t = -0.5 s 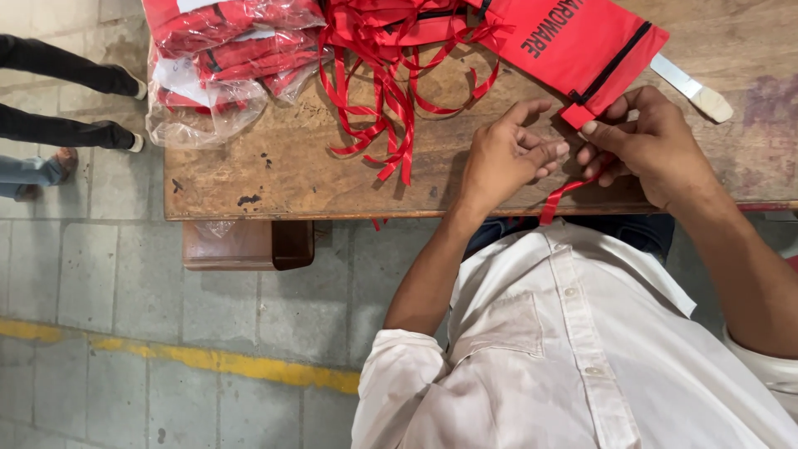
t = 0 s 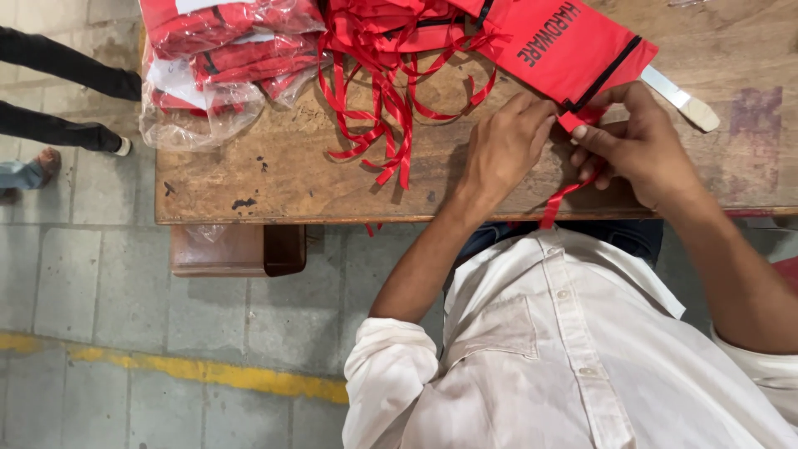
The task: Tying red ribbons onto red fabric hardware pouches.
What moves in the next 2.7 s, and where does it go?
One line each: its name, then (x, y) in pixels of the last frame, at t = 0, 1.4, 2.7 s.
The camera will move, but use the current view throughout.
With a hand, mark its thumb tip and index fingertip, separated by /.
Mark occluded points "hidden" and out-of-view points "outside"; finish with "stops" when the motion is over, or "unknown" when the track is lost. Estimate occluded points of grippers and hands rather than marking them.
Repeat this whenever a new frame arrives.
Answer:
red fabric hardware pouch: (567, 49) (558, 65) (592, 55)
red ribbon: (564, 192) (546, 196) hidden
left hand: (552, 119)/(552, 109) (541, 161)/(524, 120) (485, 132)/(489, 124)
right hand: (581, 131)/(594, 113) (553, 126)/(546, 122) (572, 129)/(579, 114)

